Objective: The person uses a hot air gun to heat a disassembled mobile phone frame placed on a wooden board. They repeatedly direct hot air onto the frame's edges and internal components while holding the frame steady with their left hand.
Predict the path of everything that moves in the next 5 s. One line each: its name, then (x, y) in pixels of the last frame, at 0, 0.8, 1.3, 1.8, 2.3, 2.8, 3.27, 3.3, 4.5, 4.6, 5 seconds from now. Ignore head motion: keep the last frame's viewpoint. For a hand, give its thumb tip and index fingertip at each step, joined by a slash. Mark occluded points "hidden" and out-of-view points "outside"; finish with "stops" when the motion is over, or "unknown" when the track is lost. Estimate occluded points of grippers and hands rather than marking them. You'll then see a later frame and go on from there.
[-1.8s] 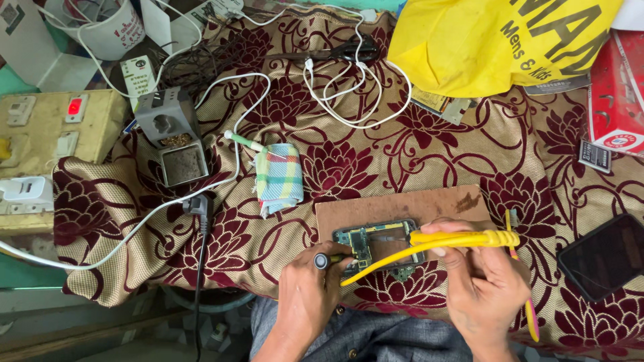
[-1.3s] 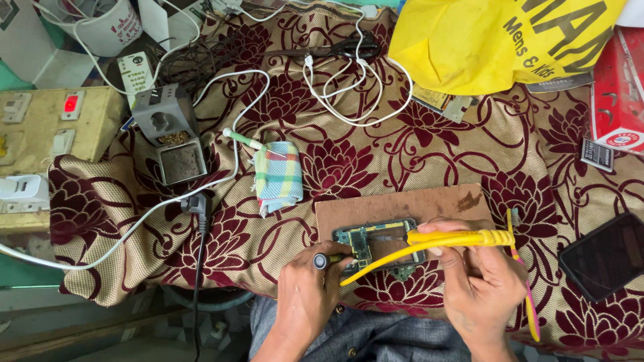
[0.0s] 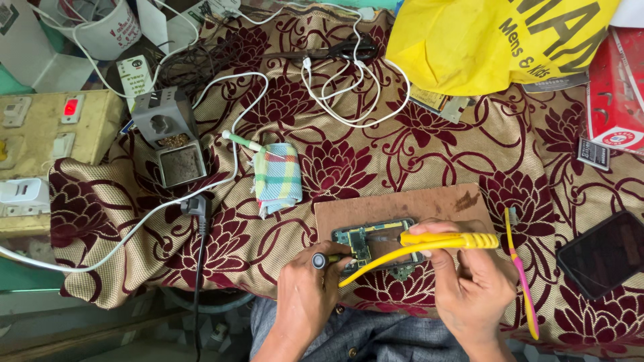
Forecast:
yellow soldering iron: (435, 239) (444, 245) (432, 244) (456, 239) (449, 242) (438, 237) (459, 239) (458, 238) (447, 229) (471, 225) (456, 233)
right hand: (433, 240)/(433, 221) (440, 244)/(440, 229) (428, 245)/(427, 230) (454, 240)/(455, 224) (446, 243)/(448, 227) (437, 240)/(435, 223) (454, 239)/(456, 224) (452, 239)/(454, 224) (444, 233)/(442, 217) (460, 230)/(461, 213) (448, 234)/(450, 219)

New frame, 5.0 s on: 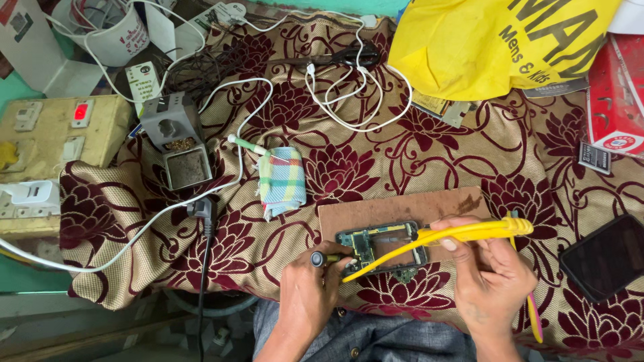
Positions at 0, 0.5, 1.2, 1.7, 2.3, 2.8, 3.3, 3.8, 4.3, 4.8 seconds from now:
yellow soldering iron: (458, 232) (454, 235) (453, 236) (450, 236) (456, 235) (459, 243) (457, 245) (455, 245) (456, 237) (468, 243)
right hand: (450, 234)/(452, 219) (448, 235)/(449, 222) (447, 236)/(448, 221) (445, 236)/(445, 221) (453, 237)/(453, 221) (455, 243)/(460, 226) (455, 243)/(457, 228) (453, 244)/(454, 228) (452, 238)/(453, 225) (462, 246)/(466, 233)

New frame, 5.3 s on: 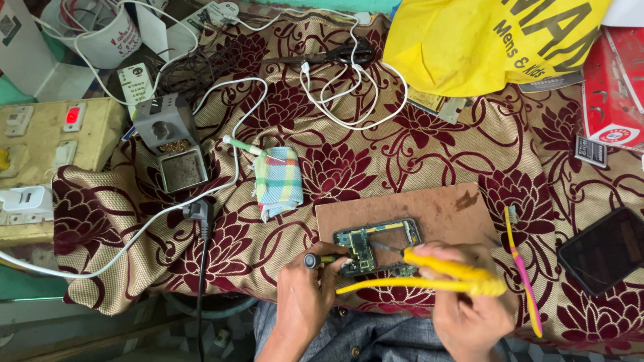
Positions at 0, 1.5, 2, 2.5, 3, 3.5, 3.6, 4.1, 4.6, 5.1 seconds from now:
yellow soldering iron: (440, 265) (450, 267) (451, 263) (447, 264) (435, 246) (456, 241) (454, 243) (449, 246) (453, 240) (454, 244)
right hand: (440, 258)/(439, 249) (442, 262)/(440, 252) (446, 260)/(443, 251) (443, 261)/(438, 248) (439, 246)/(431, 234) (455, 241)/(453, 228) (452, 243)/(450, 230) (448, 246)/(444, 235) (453, 242)/(451, 225) (452, 244)/(450, 231)

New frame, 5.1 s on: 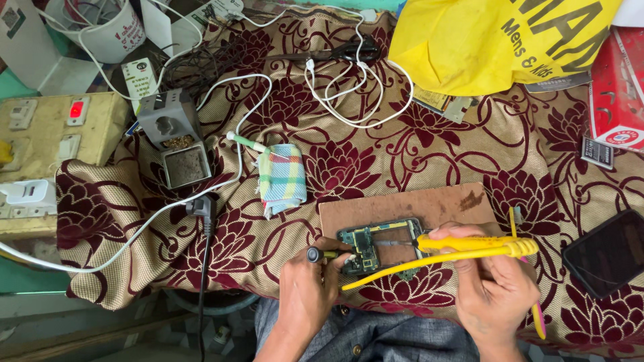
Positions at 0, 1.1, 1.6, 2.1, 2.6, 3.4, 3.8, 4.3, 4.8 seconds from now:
yellow soldering iron: (458, 243) (442, 228) (473, 226) (457, 232) (456, 232) (453, 231) stops
right hand: (456, 243)/(454, 230) (439, 231)/(432, 218) (460, 230)/(462, 216) (450, 235)/(452, 220) (450, 234)/(452, 218) (446, 233)/(448, 216) (446, 234)/(447, 217) stops

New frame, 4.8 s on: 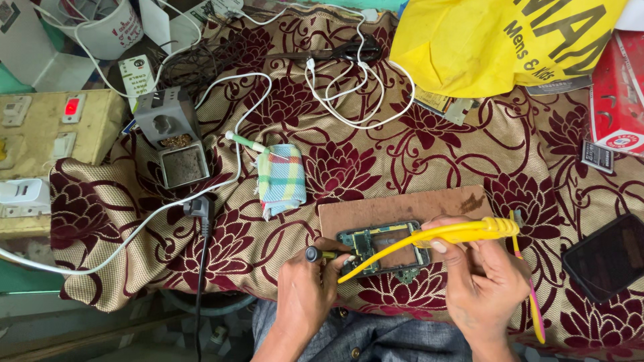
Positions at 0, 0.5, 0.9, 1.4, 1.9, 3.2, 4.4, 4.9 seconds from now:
yellow soldering iron: (451, 234) (460, 233) (452, 235) (438, 231) (440, 238) (457, 275) (435, 322) (435, 319)
small black-capped screwdriver: (322, 254) (323, 254) (322, 254) (322, 255) (324, 255) (313, 295) (313, 305) (312, 288)
left hand: (345, 257)/(339, 248) (345, 257)/(339, 248) (346, 257)/(339, 249) (344, 258)/(339, 250) (345, 258)/(340, 252) (336, 286)/(336, 272) (336, 290)/(329, 274) (333, 277)/(325, 266)
right hand: (444, 236)/(444, 221) (452, 232)/(455, 219) (446, 235)/(447, 220) (435, 235)/(430, 217) (433, 242)/(432, 224) (453, 273)/(461, 258) (427, 332)/(446, 314) (426, 315)/(434, 301)

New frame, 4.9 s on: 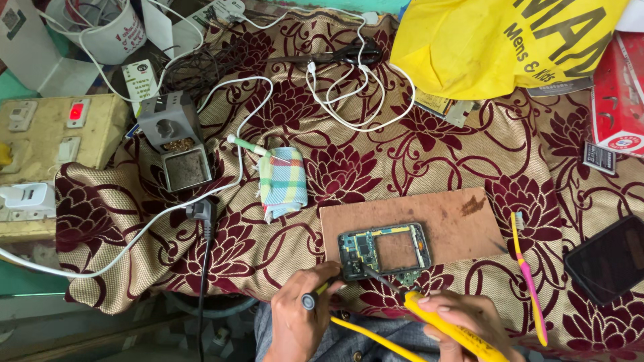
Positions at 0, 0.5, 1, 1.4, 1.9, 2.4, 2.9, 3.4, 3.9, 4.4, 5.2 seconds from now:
yellow soldering iron: (441, 323) (428, 300) (431, 301) (428, 301) (425, 301) (422, 302) (407, 280) (417, 262) (475, 280) (480, 292) (471, 267)
disassembled phone frame: (384, 251) (384, 252) (386, 251) (386, 251) (386, 251) (386, 251) (380, 238) (381, 239) (381, 239) (378, 257) (380, 256)
small black-capped screwdriver: (318, 292) (320, 285) (316, 281) (314, 278) (313, 277) (319, 272) (338, 230) (328, 244) (309, 252) (316, 244) (326, 264)
left hand: (339, 281)/(331, 270) (340, 278)/(333, 265) (336, 275)/(330, 263) (333, 273)/(328, 261) (327, 273)/(328, 260) (337, 266)/(331, 256) (346, 244)/(331, 242) (339, 252)/(338, 247) (325, 250)/(324, 240) (329, 240)/(328, 230) (343, 260)/(340, 248)
right hand: (431, 319)/(440, 305) (423, 291)/(420, 281) (424, 292)/(420, 276) (422, 298)/(423, 281) (420, 303)/(421, 281) (412, 301)/(416, 282) (405, 276)/(403, 257) (419, 261)/(417, 246) (470, 273)/(471, 262) (474, 286)/(474, 275) (462, 258)/(472, 248)

